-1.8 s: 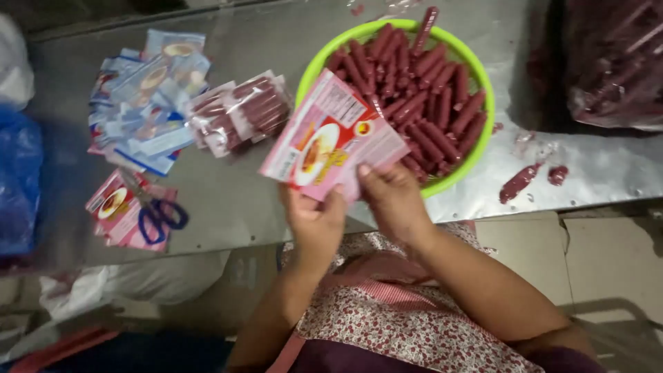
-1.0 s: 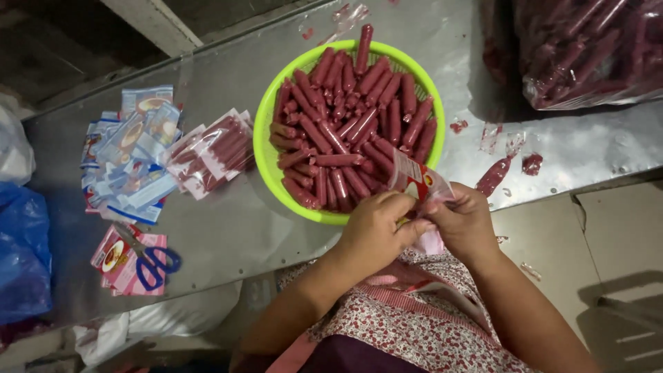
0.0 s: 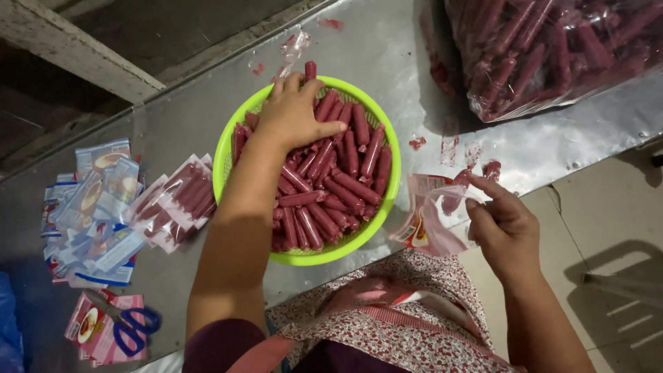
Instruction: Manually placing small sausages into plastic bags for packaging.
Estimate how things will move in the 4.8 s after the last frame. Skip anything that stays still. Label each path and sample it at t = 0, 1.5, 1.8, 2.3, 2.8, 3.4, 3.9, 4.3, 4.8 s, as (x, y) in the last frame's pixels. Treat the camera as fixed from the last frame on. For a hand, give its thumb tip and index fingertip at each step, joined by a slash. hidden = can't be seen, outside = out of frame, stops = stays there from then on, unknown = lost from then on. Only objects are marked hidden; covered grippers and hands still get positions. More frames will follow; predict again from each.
pink printed plastic bag: (435, 214) (353, 118) (327, 132) (314, 142) (309, 142) (301, 150) (305, 144) (294, 144) (304, 155)
handful of small red sausages: (302, 95) (252, 136) (242, 146) (256, 115) (255, 116) (273, 125) (306, 147) (294, 147) (302, 158)
left hand: (346, 127)/(321, 80) (267, 139)/(261, 122) (244, 144)/(251, 133) (251, 106)/(263, 115) (281, 141)/(263, 133) (289, 127)/(273, 118) (278, 133)/(288, 106) (286, 174)/(281, 106) (282, 174)/(276, 123)
right hand: (470, 204)/(469, 177) (356, 89)/(349, 75) (308, 96)/(303, 85) (294, 105)/(290, 99) (296, 106)/(295, 106) (286, 105)/(295, 126) (332, 92)/(326, 56) (303, 148)/(295, 119) (302, 142)/(297, 126)

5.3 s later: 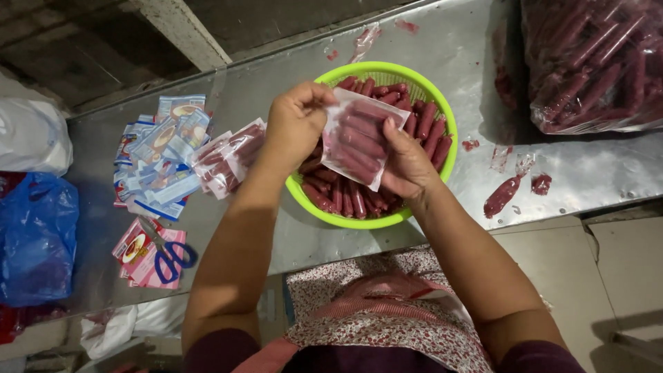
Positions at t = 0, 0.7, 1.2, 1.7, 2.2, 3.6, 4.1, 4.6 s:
pink printed plastic bag: (363, 138) (361, 148) (359, 146) (357, 153) (243, 141) (252, 152) stops
pink printed plastic bag: hidden hidden hidden hidden hidden (119, 239) (90, 209) (270, 189)
handful of small red sausages: (363, 140) (362, 150) (363, 148) (357, 156) (250, 139) (253, 152) stops
left hand: (323, 115)/(336, 99) (330, 182)/(337, 153) (336, 190)/(330, 180) (338, 149)/(334, 154) (234, 133)/(221, 123) (101, 256)/(103, 246) (70, 224)/(72, 216) (257, 200)/(243, 193)
right hand: (385, 114)/(354, 112) (390, 117)/(351, 123) (391, 118)/(353, 126) (380, 135)/(351, 130) (386, 131)/(360, 116) (370, 154)/(344, 141) (375, 164)/(347, 153) (296, 199)/(287, 198)

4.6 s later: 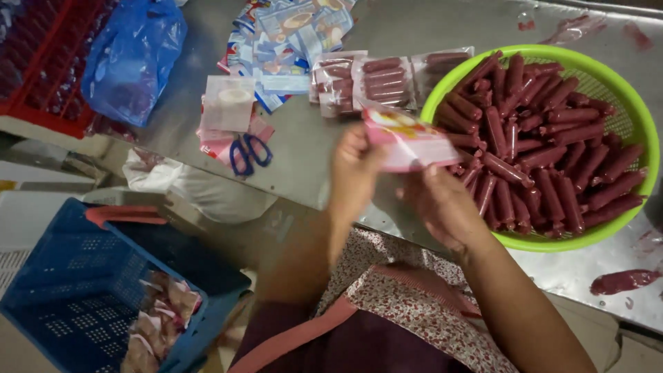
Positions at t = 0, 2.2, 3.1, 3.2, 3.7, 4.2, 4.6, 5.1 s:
pink printed plastic bag: (409, 141) (643, 284) (628, 269) (641, 264) (649, 259) outside outside (569, 139)
pink printed plastic bag: hidden (389, 134) (407, 197) stops
handful of small red sausages: hidden hidden hidden hidden (593, 127) (580, 142) (579, 115) (567, 106)
left hand: (395, 146)/(380, 129) (400, 168)/(407, 156) (492, 156)/(526, 156) (495, 154)/(518, 158) (569, 160)/(583, 136) (551, 158)/(585, 146) (551, 149)/(573, 125) (556, 124)/(570, 95)
right hand: (432, 166)/(411, 157) outside outside outside outside outside outside (607, 111)/(598, 95)

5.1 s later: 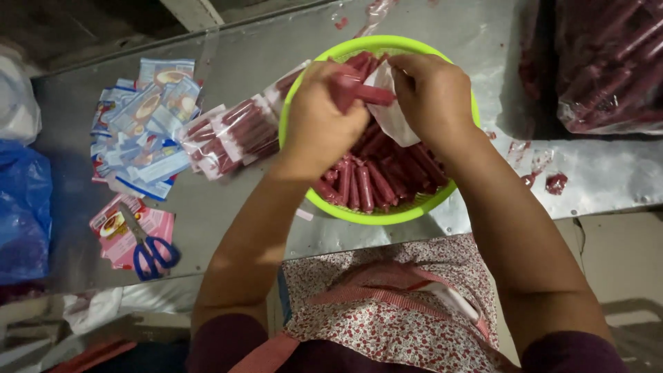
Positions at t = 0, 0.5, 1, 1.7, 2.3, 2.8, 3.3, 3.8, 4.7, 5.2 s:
pink printed plastic bag: (392, 106) (376, 109) (394, 98) (402, 101) (401, 92) (436, 90) (436, 93) (410, 116) (393, 122) (412, 120)
handful of small red sausages: (357, 88) (317, 64) (375, 92) (383, 81) (392, 78) (438, 84) (435, 91) (412, 123) (392, 130) (408, 128)
small red sausage: hidden hidden hidden hidden hidden (378, 130) (370, 112) (405, 101) (397, 95) (423, 94)
left hand: (359, 105)/(355, 79) (345, 54)/(336, 44) (393, 94)/(385, 79) (406, 83)/(380, 47) (387, 88)/(406, 65) (376, 155)/(367, 141) (358, 135)/(356, 128) (408, 111)/(417, 87) (378, 113)/(391, 79) (398, 91)/(398, 70)
right hand: (402, 72)/(390, 62) (372, 77)/(371, 84) (389, 61)/(382, 76) (402, 53)/(393, 65) (408, 60)/(396, 64) (465, 42)/(451, 49) (457, 52)/(447, 55) (433, 93)/(436, 55) (393, 134)/(396, 111) (412, 124)/(401, 103)

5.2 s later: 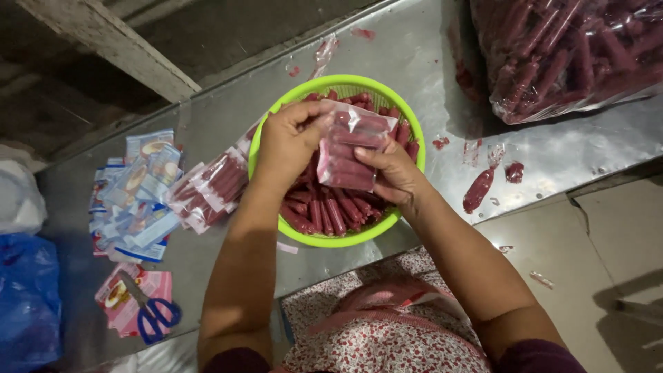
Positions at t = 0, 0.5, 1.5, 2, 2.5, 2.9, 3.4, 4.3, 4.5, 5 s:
pink printed plastic bag: (354, 145) (352, 149) (354, 158) (175, 175) (202, 195) stops
pink printed plastic bag: (288, 245) (288, 245) (288, 245) (288, 245) (288, 245) (288, 245) (250, 211) (329, 177) (355, 177) (488, 138)
handful of small red sausages: (352, 153) (352, 157) (353, 160) (177, 175) (201, 196) stops
small red sausage: (360, 121) (365, 119) (350, 134) (162, 156) hidden hidden hidden hidden hidden hidden
left hand: (339, 123)/(334, 106) (334, 138)/(321, 92) (324, 141)/(326, 147) (135, 165)/(149, 162) (202, 176)/(194, 168) (227, 232)/(224, 229) (244, 223)/(243, 229) (348, 193)/(330, 178) (360, 186)/(357, 178) (290, 123)/(264, 114)
right hand: (356, 149)/(345, 132) (383, 120)/(345, 127) (392, 121)/(354, 124) (393, 129)/(365, 128) (383, 130)/(361, 126) (384, 141)/(360, 130) (334, 212)/(314, 197) (346, 165)/(355, 173) (370, 164)/(374, 176) (529, 124)/(534, 116)

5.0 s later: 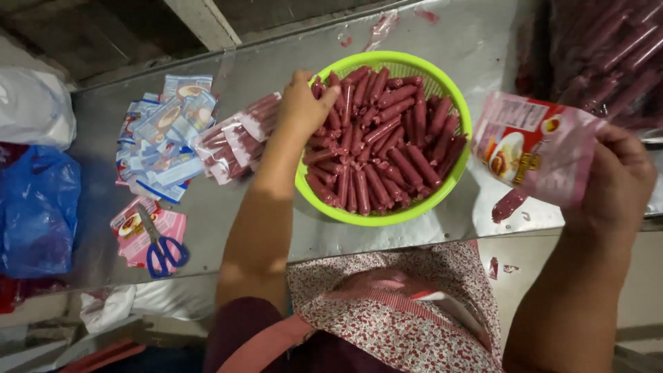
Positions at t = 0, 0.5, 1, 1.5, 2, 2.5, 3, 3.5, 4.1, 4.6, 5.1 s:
pink printed plastic bag: (537, 148) (516, 157) (456, 129) (383, 116) (379, 126) (383, 129) (387, 123) (388, 119) (393, 122) (391, 118) (388, 121)
handful of small red sausages: hidden (345, 96) (327, 94) (325, 97) (343, 83) (350, 75) (366, 115) (368, 109) (376, 103) (383, 98) (376, 97)
left hand: (339, 90)/(314, 76) (360, 117)/(341, 79) (337, 117)/(329, 77) (322, 102)/(315, 62) (353, 93)/(329, 47) (368, 79)/(339, 58) (377, 141)/(363, 91) (370, 130)/(374, 96) (379, 19)/(386, 21) (374, 112)/(383, 92) (373, 117)/(370, 96)
right hand: (587, 141)/(595, 133) (562, 138)/(561, 129) (477, 101)/(474, 88) (386, 85)/(380, 79) (372, 95)/(371, 95) (380, 93)/(377, 93) (388, 89)/(383, 85) (397, 85)/(391, 78) (401, 88)/(393, 87) (403, 86)/(396, 84) (395, 89)/(389, 85)

